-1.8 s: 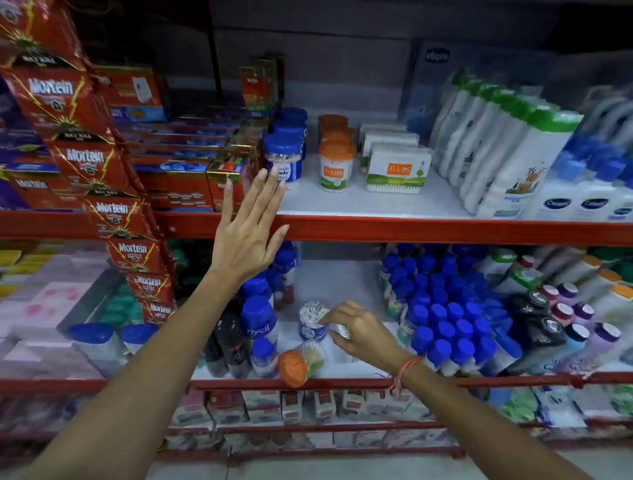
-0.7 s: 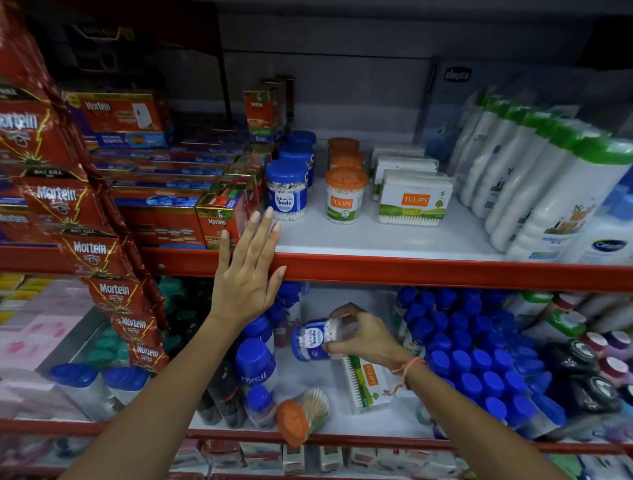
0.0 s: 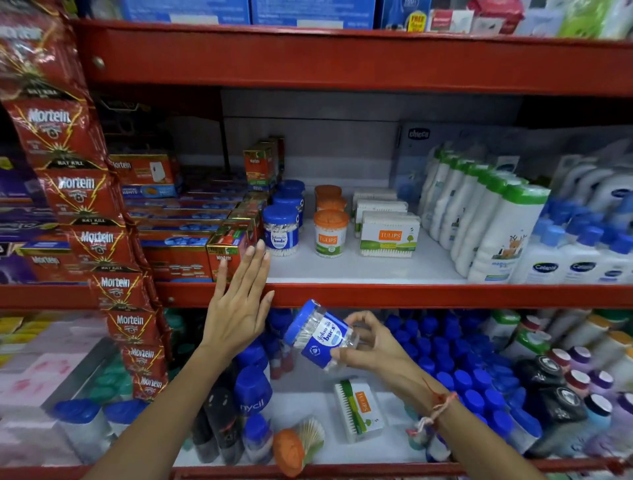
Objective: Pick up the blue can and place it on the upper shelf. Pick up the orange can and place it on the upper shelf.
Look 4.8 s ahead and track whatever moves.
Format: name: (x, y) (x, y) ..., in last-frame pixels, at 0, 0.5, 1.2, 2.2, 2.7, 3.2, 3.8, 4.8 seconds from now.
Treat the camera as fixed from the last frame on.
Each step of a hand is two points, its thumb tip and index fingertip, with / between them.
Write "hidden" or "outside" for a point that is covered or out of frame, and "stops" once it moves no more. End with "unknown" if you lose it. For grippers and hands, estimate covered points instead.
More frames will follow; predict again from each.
blue-lidded cotton bud can: (321, 336) (294, 240) (281, 246) stops
orange-lidded Tulips can: (298, 446) (298, 446) (298, 446) (295, 441) (305, 350) (315, 292) (335, 247) (335, 252)
left hand: (269, 287)/(264, 249) (252, 251)/(237, 215) (251, 253)/(239, 219) stops
right hand: (333, 359)/(343, 329) (280, 269)/(305, 233) (263, 264)/(298, 242) (306, 454)/(290, 416) (309, 383)/(305, 356) (318, 320)/(314, 297) (331, 271)/(337, 241) (348, 393)/(362, 367)

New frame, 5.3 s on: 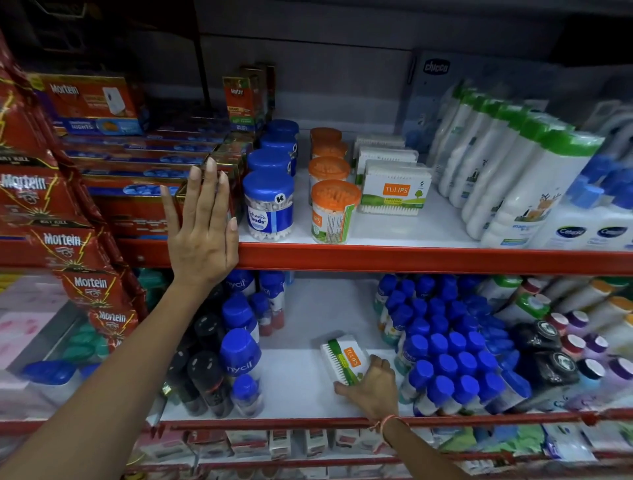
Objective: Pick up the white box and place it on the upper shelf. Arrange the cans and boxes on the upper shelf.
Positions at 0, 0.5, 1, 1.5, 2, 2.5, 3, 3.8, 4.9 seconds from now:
white Tulips cotton swab box: (345, 361) (350, 329) (382, 288) (421, 189) (400, 202) (407, 201) stops
right hand: (333, 383)/(368, 358) (351, 370)/(375, 306) (383, 342)/(410, 244) (397, 225)/(434, 159) (370, 237)/(397, 176) (370, 207)/(386, 181) (256, 175)/(292, 164) (245, 200)/(275, 160) (315, 215)/(313, 173)

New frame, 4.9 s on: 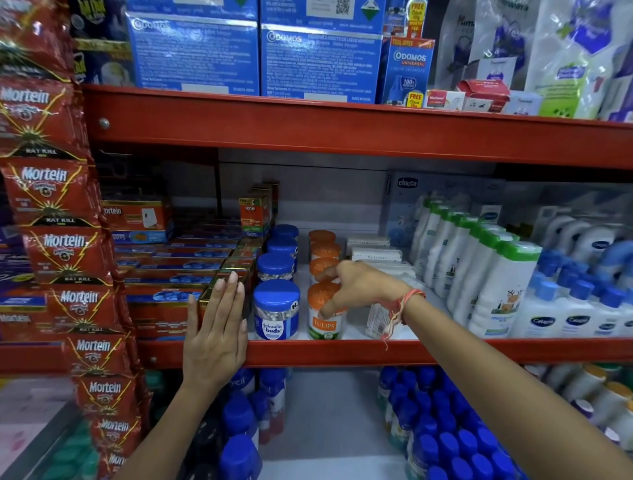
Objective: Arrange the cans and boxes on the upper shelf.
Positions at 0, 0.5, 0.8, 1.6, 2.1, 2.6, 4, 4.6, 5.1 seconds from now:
white Tulips cotton swab box: (388, 318) (388, 318) (407, 311) (514, 285) (494, 289) (430, 311) (416, 317) (422, 318) (422, 318)
left hand: (242, 317)/(235, 281) (254, 312)/(238, 269) (386, 288)/(375, 253) (450, 271)/(449, 269) (442, 299)/(387, 252) (401, 317)/(383, 302) (376, 322)/(368, 302) (251, 323)/(262, 291) (256, 333)/(263, 303)
right hand: (318, 313)/(314, 274) (338, 282)/(359, 252) (410, 278)/(430, 284) (419, 315)/(439, 253) (472, 297)/(447, 272) (425, 312)/(420, 288) (426, 319)/(439, 293) (333, 300)/(349, 285) (322, 300)/(345, 299)

